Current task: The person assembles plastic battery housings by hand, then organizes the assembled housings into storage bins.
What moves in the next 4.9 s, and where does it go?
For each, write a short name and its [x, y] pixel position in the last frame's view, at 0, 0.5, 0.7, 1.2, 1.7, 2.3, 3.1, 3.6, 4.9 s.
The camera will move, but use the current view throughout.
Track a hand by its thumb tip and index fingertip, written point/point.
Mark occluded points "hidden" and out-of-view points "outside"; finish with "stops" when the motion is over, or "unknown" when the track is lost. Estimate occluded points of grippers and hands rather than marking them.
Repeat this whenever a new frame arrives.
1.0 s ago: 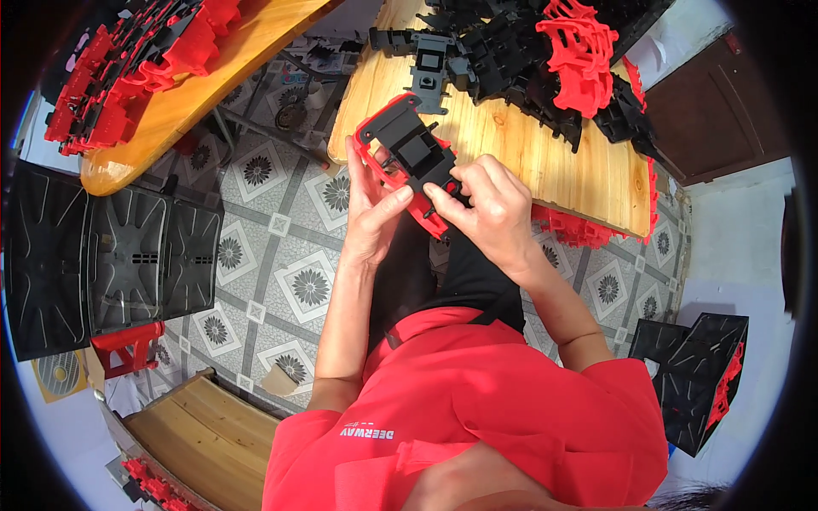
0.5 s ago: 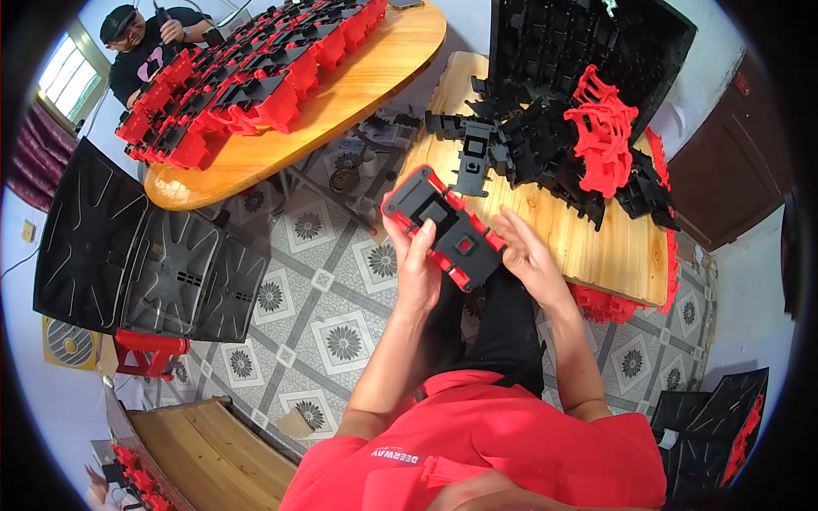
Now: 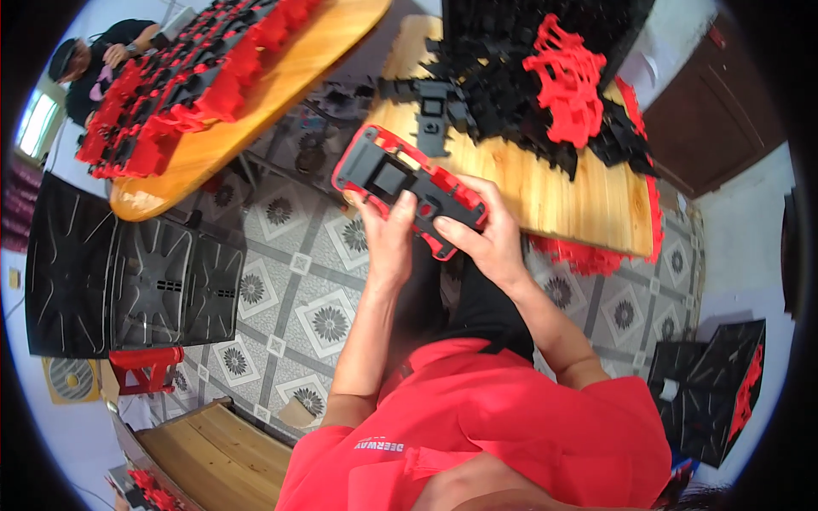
red housing with black plate: [409, 189] [382, 169] [379, 167] [403, 120] [422, 114] stops
red plastic housing shell: [570, 96] [570, 96] [570, 96] [565, 76] [581, 134] [478, 242] [486, 215] [475, 215] [384, 184]
red plastic housing shell: hidden hidden hidden [576, 62] [612, 162] [613, 184] [610, 173] stops
black plastic plate: hidden hidden hidden hidden hidden [555, 146] [492, 196] [498, 212] [389, 179]
dark grey plastic plate: [433, 118] [433, 118] [438, 116] [473, 138] stops
left hand: [406, 192]/[365, 163] [376, 174]/[349, 169] [368, 169]/[352, 162] [401, 121]/[375, 122] [596, 141]/[558, 83] [451, 222]/[463, 207] [458, 191]/[480, 183] [453, 194]/[465, 182] [366, 175]/[354, 168]
right hand: [442, 223]/[456, 180] [446, 146]/[453, 128] [439, 131]/[439, 122] [560, 97]/[579, 77] [617, 161]/[627, 140] [620, 155]/[636, 144] [526, 233]/[518, 216] [516, 251]/[514, 225] [457, 186]/[469, 149]

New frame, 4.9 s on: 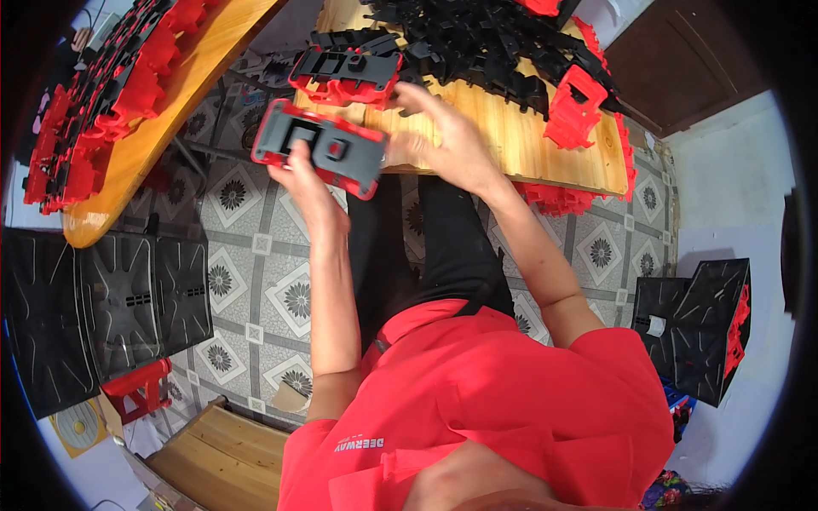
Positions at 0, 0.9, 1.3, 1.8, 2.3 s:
red plastic housing shell: [320, 151] [323, 108] stops
red plastic housing shell: [575, 109] [525, 111] [469, 154] [469, 147] [458, 151]
black plastic plate: [321, 144] [322, 102] stops
black plastic plate: hidden hidden [511, 52] [494, 150] [510, 128]
left hand: [296, 145]/[284, 140] [452, 164]/[399, 128] [456, 160]/[419, 126] [426, 135]/[456, 131] [425, 141]/[431, 125]
right hand: [394, 138]/[405, 96] [509, 197]/[516, 180] [501, 40]/[510, 33] [523, 121]/[515, 110] [515, 155]/[511, 136]

